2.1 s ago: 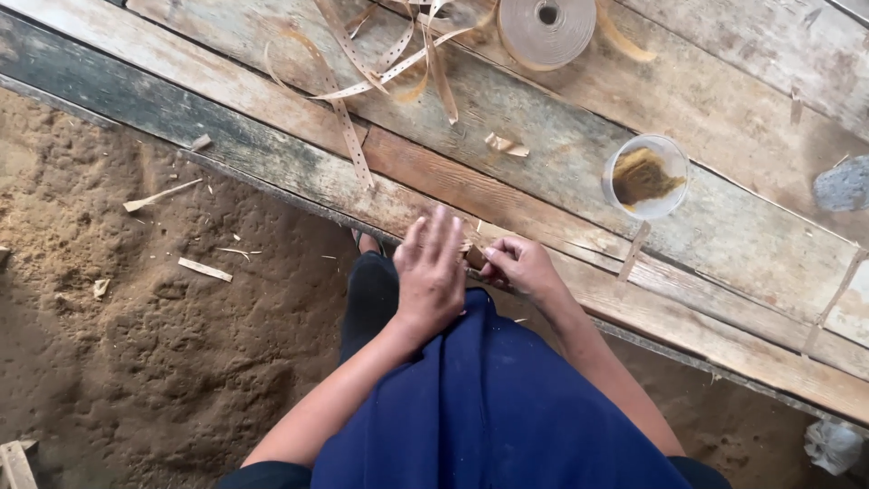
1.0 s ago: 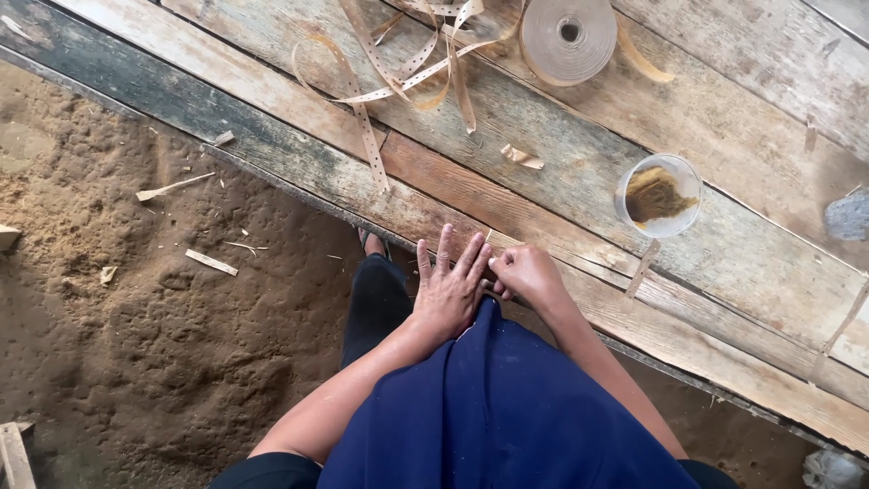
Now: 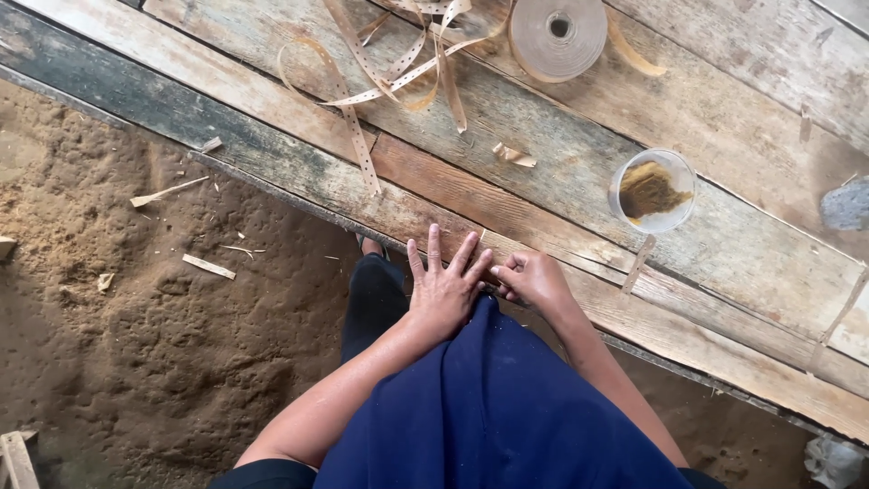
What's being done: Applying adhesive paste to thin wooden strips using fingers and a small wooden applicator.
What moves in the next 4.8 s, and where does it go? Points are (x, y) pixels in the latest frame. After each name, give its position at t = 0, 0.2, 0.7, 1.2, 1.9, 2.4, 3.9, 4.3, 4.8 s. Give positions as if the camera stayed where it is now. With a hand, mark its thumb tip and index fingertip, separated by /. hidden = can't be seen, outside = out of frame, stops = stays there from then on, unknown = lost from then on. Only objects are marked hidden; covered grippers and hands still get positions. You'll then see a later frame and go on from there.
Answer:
short brown gummed tape piece: (489, 273) (489, 274) hidden hidden (532, 239) hidden hidden (548, 220) (578, 223)
left hand: (483, 286)/(489, 255) (483, 288)/(489, 260) (479, 288)/(488, 259) (477, 291)/(485, 259) (476, 252)/(486, 240) (541, 211)/(544, 173) (549, 203)/(557, 165) (479, 157)/(485, 120) (539, 216)/(547, 188)
right hand: (499, 275)/(502, 281) (500, 277)/(501, 279) (526, 275)/(534, 272) (474, 246)/(504, 217) (503, 270)/(532, 239) (518, 272)/(533, 237) (525, 254)/(542, 221) (524, 245)/(543, 216) (572, 238)/(577, 217)

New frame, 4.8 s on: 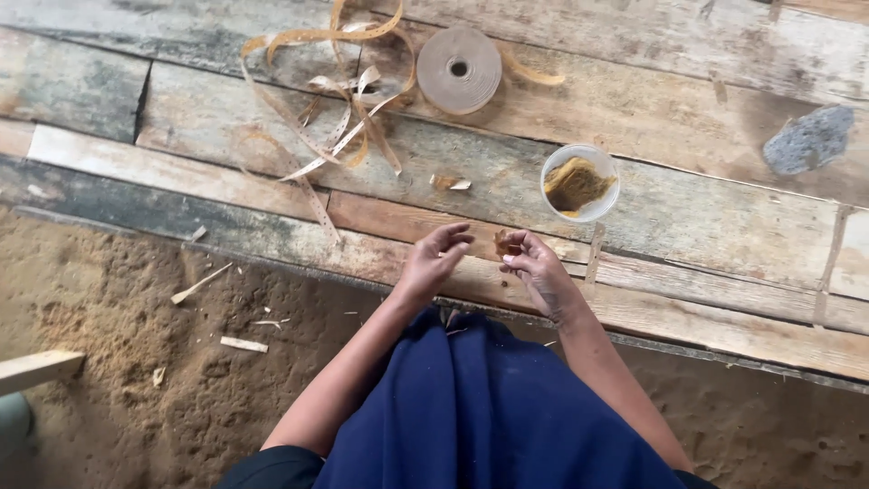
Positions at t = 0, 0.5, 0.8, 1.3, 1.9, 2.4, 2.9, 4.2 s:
short brown gummed tape piece: (505, 244) (561, 222) (581, 198) (571, 211) (558, 229) (476, 240) (481, 217) hidden
left hand: (467, 248)/(468, 222) (556, 231)/(555, 196) (588, 211)/(592, 188) (605, 199)/(590, 189) (549, 238)/(551, 223) (467, 247)/(462, 225) (414, 242)/(424, 223) (500, 157)/(507, 104)
right hand: (504, 259)/(504, 239) (578, 239)/(569, 219) (633, 217)/(658, 202) (606, 198)/(634, 171) (556, 235)/(560, 223) (475, 239)/(487, 240) (476, 219)/(483, 216) (543, 83)/(549, 76)

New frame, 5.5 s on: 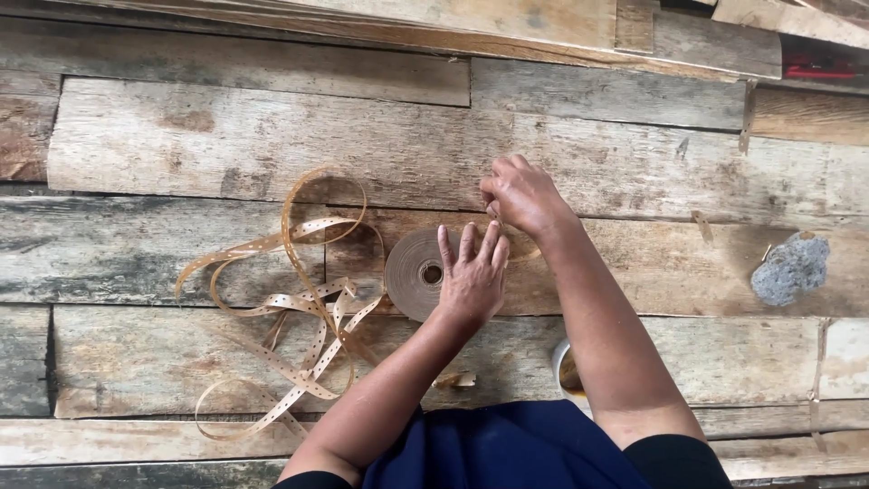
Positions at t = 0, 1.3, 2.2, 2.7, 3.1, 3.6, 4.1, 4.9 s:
short brown gummed tape piece: hidden hidden (437, 317) (426, 354) (473, 377) (553, 378) (571, 379) (581, 401)
left hand: (497, 270)/(499, 241) (454, 235)/(447, 196) (400, 282)/(409, 264) (363, 382)/(372, 367) (481, 392)/(469, 362) (541, 387)/(535, 374) (572, 390)/(565, 378) (581, 413)/(587, 405)
right hand: (493, 211)/(496, 206) (496, 129)/(518, 92) (456, 331)/(454, 317) (436, 359)/(434, 352) (473, 385)/(482, 371) (558, 388)/(571, 362) (575, 388)/(586, 363) (583, 407)/(583, 376)

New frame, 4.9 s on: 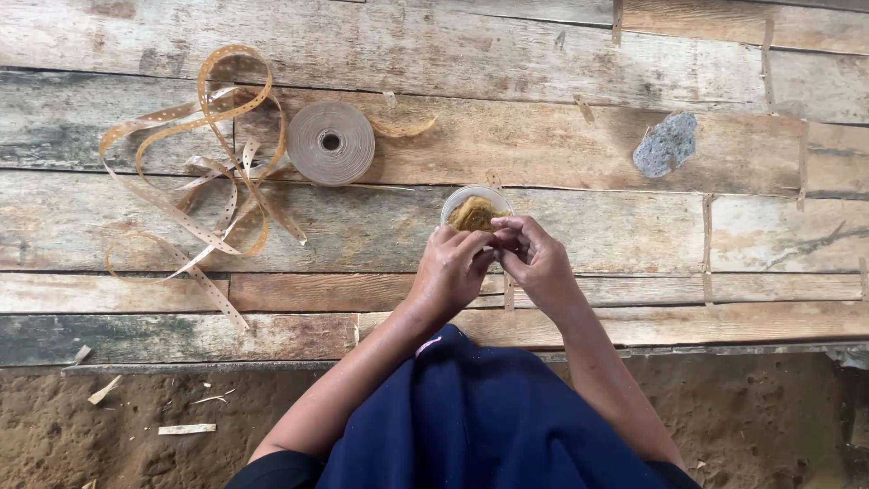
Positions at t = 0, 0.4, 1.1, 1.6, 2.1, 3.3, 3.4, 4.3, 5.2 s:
short brown gummed tape piece: (494, 243) (495, 260) (477, 245) (427, 250) (403, 239) (401, 284) (403, 284) (408, 250) (402, 249)
left hand: (493, 253)/(496, 241) (493, 269)/(490, 268) (470, 244)/(471, 244) (430, 248)/(430, 248) (371, 254)/(368, 246) (399, 287)/(406, 237) (401, 288)/(405, 235) (400, 261)/(374, 217) (394, 259)/(370, 236)
right hand: (498, 253)/(496, 222) (499, 262)/(502, 236) (549, 242)/(542, 243) (521, 216)/(532, 217) (428, 228)/(438, 224) (401, 292)/(406, 283) (401, 292)/(405, 284) (415, 247)/(424, 239) (405, 249)/(417, 239)

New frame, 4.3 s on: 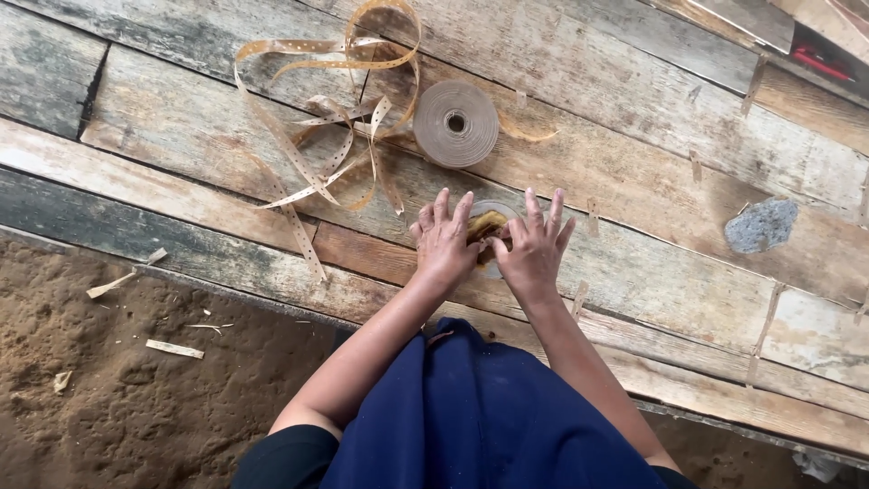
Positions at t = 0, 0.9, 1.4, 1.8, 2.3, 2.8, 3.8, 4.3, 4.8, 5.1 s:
short brown gummed tape piece: (489, 240) (482, 239) (478, 245) (492, 197) (370, 220) (316, 215) (144, 197) (123, 198) (125, 195) (114, 200)
long perforated paper tape strip: (337, 109) (337, 109) (337, 109) (297, 86) (274, 64) stops
left hand: (478, 249)/(467, 198) (473, 246)/(457, 215) (459, 222)/(450, 200) (280, 119)/(258, 102) (297, 191)/(300, 173) (296, 253)/(289, 251) (137, 201)/(127, 178) (155, 222)/(137, 171) stops
right hand: (495, 240)/(508, 236) (484, 239)/(498, 233) (493, 235)/(497, 231) (524, 207)/(526, 208) (368, 219)/(371, 218) (348, 219)/(356, 220) (185, 197)/(195, 197) (181, 207)/(189, 207) (188, 193)/(203, 185) (157, 209)/(196, 182)

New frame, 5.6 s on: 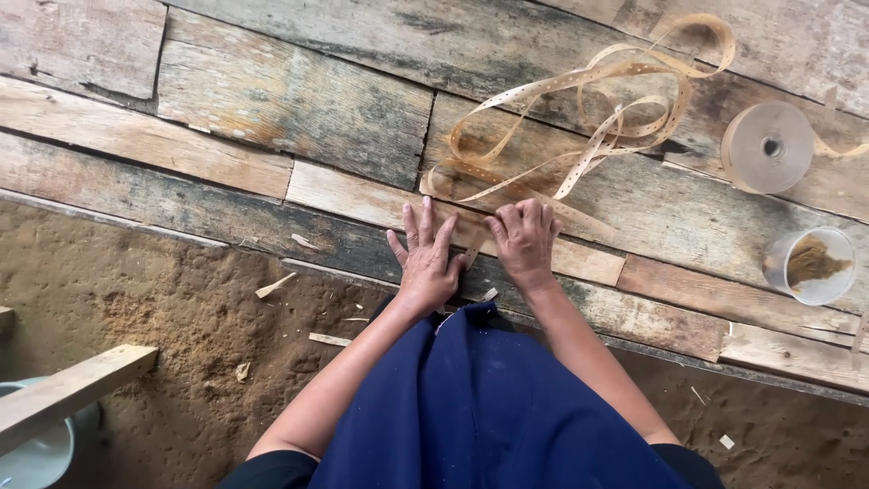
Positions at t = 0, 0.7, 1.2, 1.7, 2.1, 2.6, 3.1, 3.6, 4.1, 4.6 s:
long perforated paper tape strip: (587, 115) (607, 121) (663, 188) (682, 241) (675, 214) (573, 178) (596, 203) (585, 197) (573, 187) (596, 194)
left hand: (464, 263)/(455, 216) (450, 269)/(467, 217) (625, 290)/(642, 244) (483, 130)/(508, 108) (737, 206)/(781, 162) (759, 327)/(735, 301) (765, 302)/(743, 297) (768, 276)/(745, 289) (765, 272)/(732, 279) (855, 286)/(840, 306)
right hand: (485, 218)/(502, 217) (577, 179)/(577, 178) (648, 327)/(645, 320) outside outside (867, 284)/outside outside outside (743, 291)/(753, 256) (697, 290)/(738, 253)

